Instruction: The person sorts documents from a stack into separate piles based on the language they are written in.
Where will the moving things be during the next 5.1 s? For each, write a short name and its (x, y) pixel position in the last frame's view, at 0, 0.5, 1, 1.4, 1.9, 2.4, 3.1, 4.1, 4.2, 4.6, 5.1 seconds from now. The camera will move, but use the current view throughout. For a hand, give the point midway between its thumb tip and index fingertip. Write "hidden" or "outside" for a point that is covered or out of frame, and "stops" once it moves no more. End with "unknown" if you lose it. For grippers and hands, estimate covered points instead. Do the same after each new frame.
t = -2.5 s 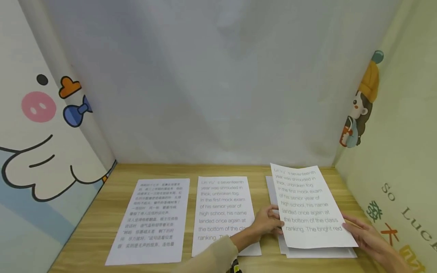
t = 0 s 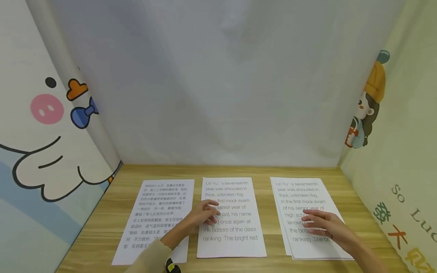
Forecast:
white sheet with English text: (230, 215) (230, 215) (230, 215) (232, 216) (234, 213) (234, 214) (243, 206) (270, 203) (274, 203) (292, 203) (309, 203)
left hand: (216, 203) (200, 210) (200, 214) (201, 213) (204, 211) (204, 213) (211, 212) (238, 210) (242, 210) (260, 210) (275, 211)
right hand: (297, 210) (276, 214) (261, 217) (258, 215) (257, 212) (257, 218) (268, 211) (294, 210) (299, 211) (318, 211) (335, 215)

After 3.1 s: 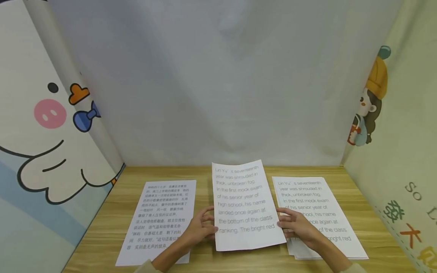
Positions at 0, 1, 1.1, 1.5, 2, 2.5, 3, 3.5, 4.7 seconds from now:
white sheet with English text: (245, 206) (272, 203) (276, 203) (295, 203) (312, 202) (320, 205) (319, 212) (316, 218) (315, 216)
left hand: (213, 213) (240, 210) (244, 210) (262, 210) (277, 211) (287, 215) (286, 219) (284, 223) (270, 214)
right hand: (271, 211) (296, 209) (302, 210) (321, 210) (338, 214) (346, 217) (344, 221) (342, 225) (347, 226)

